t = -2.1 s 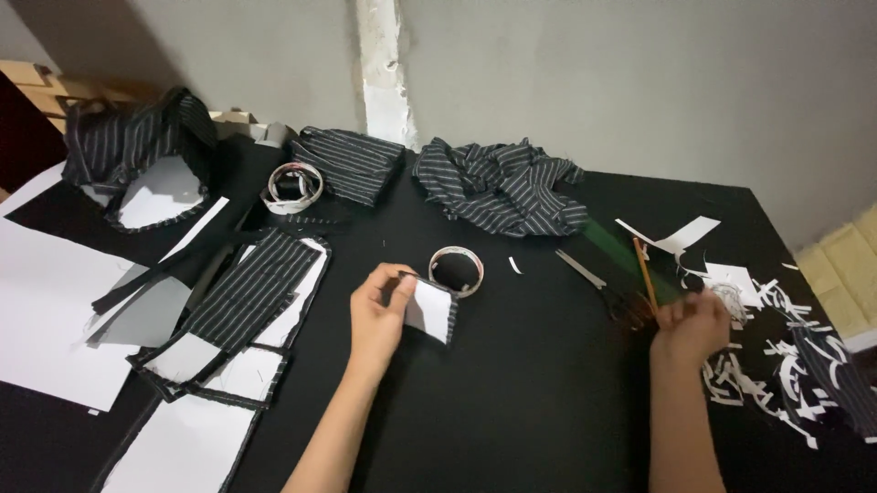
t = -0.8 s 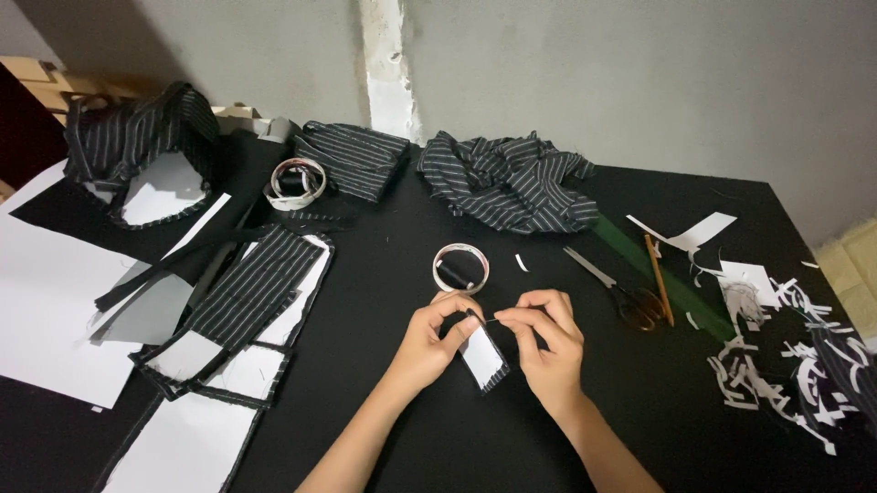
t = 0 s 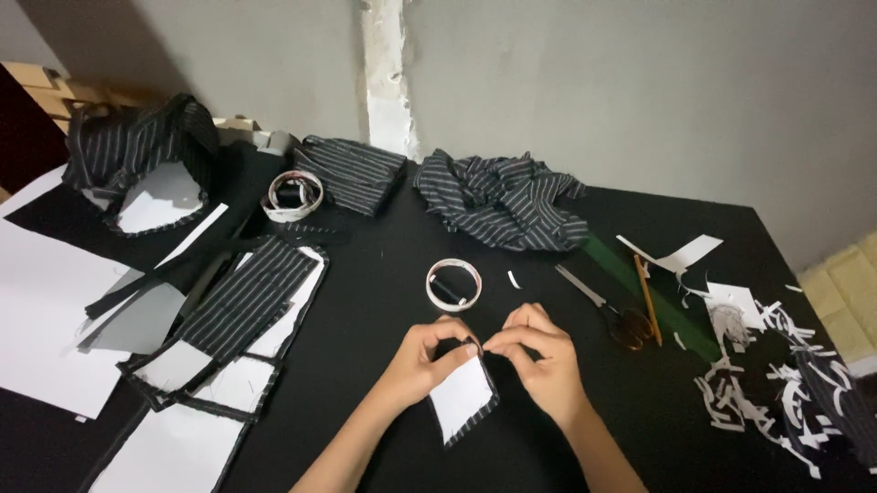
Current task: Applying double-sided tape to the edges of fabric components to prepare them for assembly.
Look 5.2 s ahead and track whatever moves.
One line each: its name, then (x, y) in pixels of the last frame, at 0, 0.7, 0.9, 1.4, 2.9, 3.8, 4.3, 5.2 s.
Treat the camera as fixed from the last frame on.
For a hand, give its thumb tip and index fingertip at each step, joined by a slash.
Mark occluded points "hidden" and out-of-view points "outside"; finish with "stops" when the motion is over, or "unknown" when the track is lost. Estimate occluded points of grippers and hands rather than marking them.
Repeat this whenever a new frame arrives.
small pinstriped fabric piece with white backing: (462, 396) (486, 392) (484, 398) (471, 357) (460, 349) (455, 331) (476, 354) (489, 359)
left hand: (478, 349)/(480, 356) (481, 349)/(476, 356) (483, 350)/(479, 358) (455, 319)/(444, 334) (443, 312)/(435, 327) (432, 306)/(428, 296) (469, 328)/(466, 322) (477, 343)/(483, 331)
right hand: (496, 342)/(484, 348) (496, 335)/(490, 338) (491, 333)/(490, 340) (496, 326)/(491, 311) (493, 348)/(491, 360) (548, 306)/(549, 288) (484, 337)/(483, 331) (493, 337)/(489, 333)

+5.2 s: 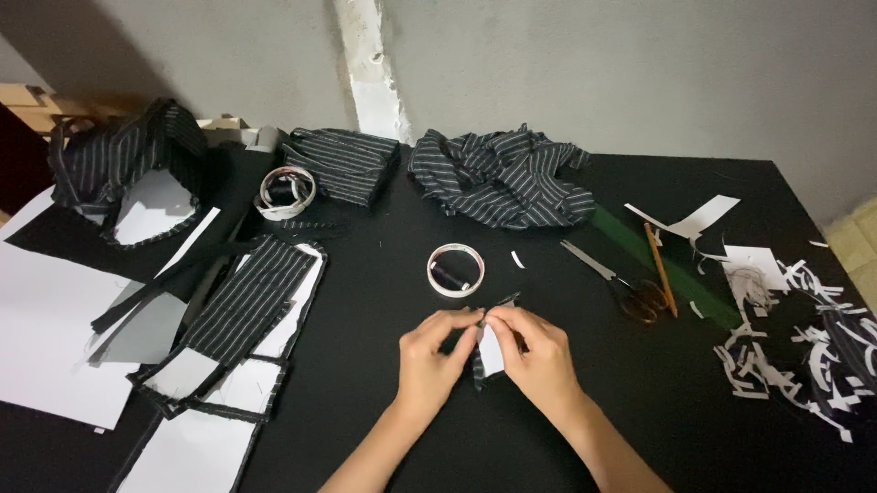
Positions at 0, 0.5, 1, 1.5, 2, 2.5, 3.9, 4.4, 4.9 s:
small pinstriped fabric piece with white backing: (491, 345) (492, 361) (484, 346) (491, 362) (449, 322) (438, 321) (473, 374) (468, 391) (486, 385)
sewing needle with black thread: hidden (481, 310) hidden hidden hidden hidden (485, 336) (481, 341) (488, 334)
left hand: (478, 329)/(482, 317) (483, 332)/(486, 321) (471, 305)/(474, 303) (481, 319)/(480, 313) (427, 284)/(436, 287) (418, 287)/(428, 286) (480, 330)/(481, 336) (482, 341)/(482, 343) (483, 341)/(483, 342)
right hand: (494, 322)/(490, 317) (492, 319)/(498, 336) (503, 297)/(488, 304) (490, 315)/(482, 313) (668, 265)/(661, 263) (733, 279)/(731, 274) (496, 328)/(490, 333) (486, 332)/(482, 336) (496, 327)/(493, 293)

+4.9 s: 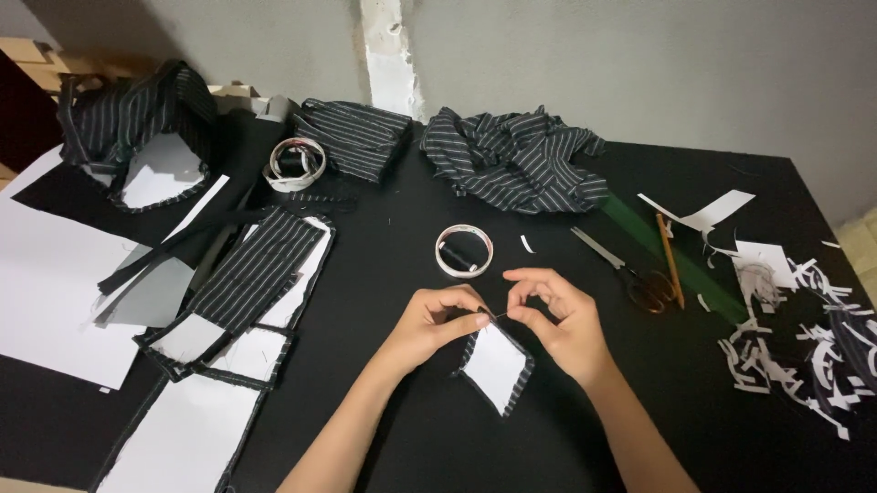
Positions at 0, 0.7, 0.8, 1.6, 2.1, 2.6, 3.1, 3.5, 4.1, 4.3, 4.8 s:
small pinstriped fabric piece with white backing: (495, 366) (490, 341) (487, 340) (399, 266) (472, 298) (493, 324) (492, 321) (492, 317) (499, 309) stops
left hand: (494, 323)/(493, 323) (489, 304)/(485, 307) (486, 300)/(480, 302) (362, 248)/(364, 253) (446, 272)/(445, 269) (484, 295)/(485, 289) (482, 297)/(481, 289) (486, 307)/(486, 303) (486, 300)/(489, 290) (482, 296)/(483, 291) (476, 288)/(477, 282)
right hand: (507, 310)/(505, 276) (508, 300)/(506, 285) (499, 305)/(498, 293) (650, 253)/(650, 250) (576, 267)/(574, 254) (499, 301)/(494, 296) (501, 302)/(495, 295) (504, 307)/(496, 308) (502, 305)/(499, 297) (502, 308)/(507, 320) (546, 275)/(535, 295)

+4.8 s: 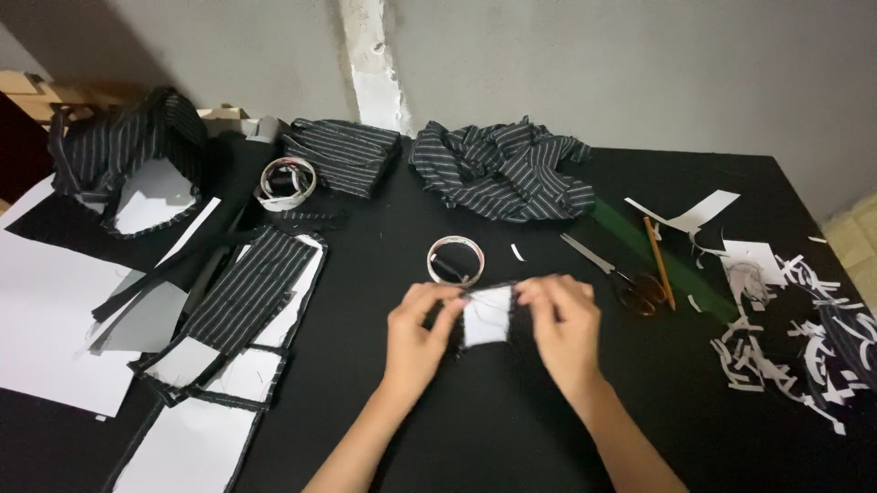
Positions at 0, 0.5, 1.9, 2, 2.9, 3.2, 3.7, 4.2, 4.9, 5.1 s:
small pinstriped fabric piece with white backing: (486, 316) (487, 359) (472, 376) (471, 376) (487, 372) (479, 376) (440, 355) (454, 357) (465, 362) (461, 371)
left hand: (463, 299)/(464, 293) (486, 319)/(484, 311) (451, 398)/(440, 359) (448, 403)/(444, 364) (489, 349)/(477, 309) (493, 346)/(482, 334) (464, 312)/(469, 318) (471, 315)/(474, 320) (475, 316)/(478, 325) (479, 327)/(478, 336)
right hand: (531, 283)/(521, 303) (490, 310)/(481, 314) (468, 362)/(453, 340) (471, 364)/(458, 342) (561, 291)/(543, 272) (571, 278)/(558, 273) (790, 266)/(788, 250) (495, 313)/(490, 314) (498, 314)/(494, 319) (496, 319)/(494, 326)

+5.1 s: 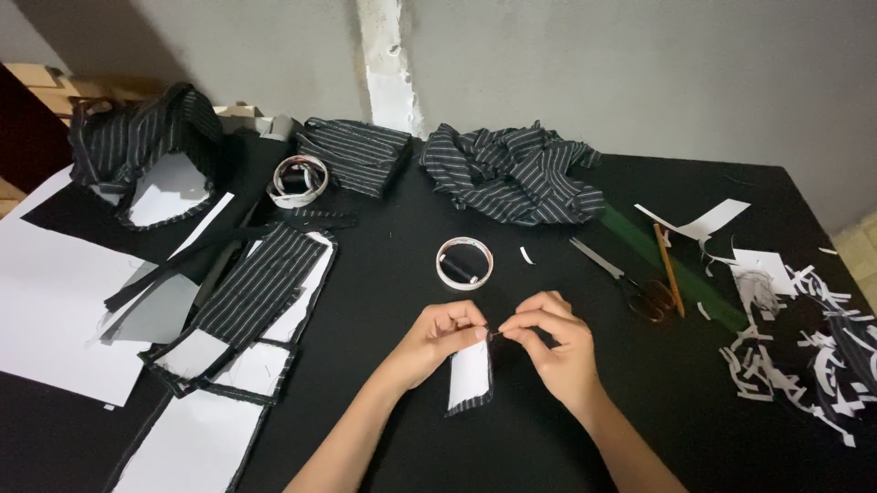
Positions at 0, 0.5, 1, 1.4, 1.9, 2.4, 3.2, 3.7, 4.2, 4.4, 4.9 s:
small pinstriped fabric piece with white backing: (470, 374) (478, 381) (498, 381) (486, 361) (468, 330) (464, 310) (493, 344) (496, 341) (502, 341) (508, 343) (510, 331)
sewing needle with black thread: (495, 333) (496, 336) hidden hidden hidden hidden (499, 306) (497, 311) hidden hidden hidden
left hand: (489, 331)/(488, 339) (492, 335)/(491, 344) (500, 340)/(498, 340) (492, 320)/(487, 321) (453, 292)/(448, 305) (441, 281)/(443, 277) (480, 307)/(486, 297) (488, 313)/(490, 300) (495, 322)/(496, 315) (500, 329)/(501, 324) (494, 325)/(495, 317)
right hand: (506, 324)/(504, 330) (504, 332)/(498, 335) (511, 332)/(507, 292) (506, 323)/(501, 307) (544, 308)/(540, 314) (644, 276)/(648, 259) (516, 314)/(514, 309) (507, 320)/(506, 314) (508, 324)/(505, 319) (516, 325)/(510, 319) (512, 325)/(512, 335)

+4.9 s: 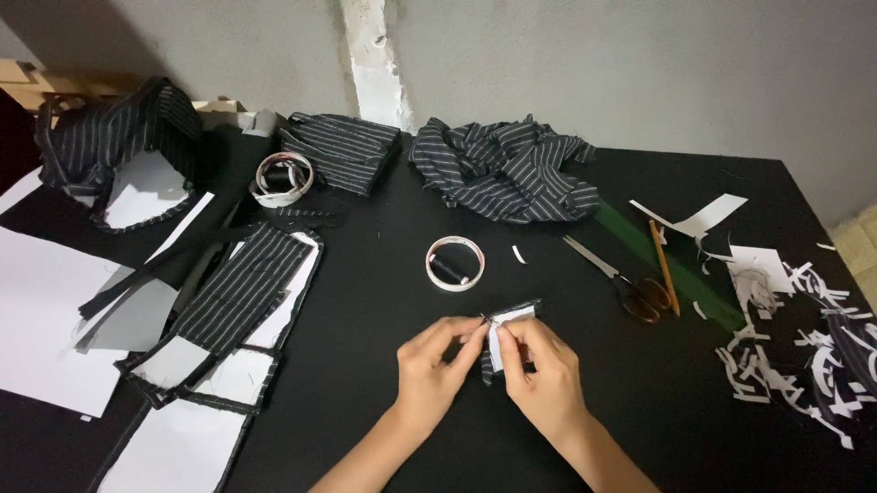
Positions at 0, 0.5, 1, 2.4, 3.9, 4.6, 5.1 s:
small pinstriped fabric piece with white backing: (500, 341) (480, 343) (497, 383) (492, 373) (497, 401) (488, 370) (428, 300)
left hand: (484, 335)/(485, 326) (453, 300)/(461, 298) (497, 336)/(497, 330) (485, 327)/(492, 324) (497, 345)/(501, 341) (483, 323)/(485, 317) (391, 283)/(394, 279)
right hand: (503, 334)/(503, 345) (564, 290)/(548, 292) (549, 307)/(538, 297) (501, 317)/(497, 320) (502, 326)/(501, 335) (496, 325)/(494, 321) (590, 299)/(591, 302)

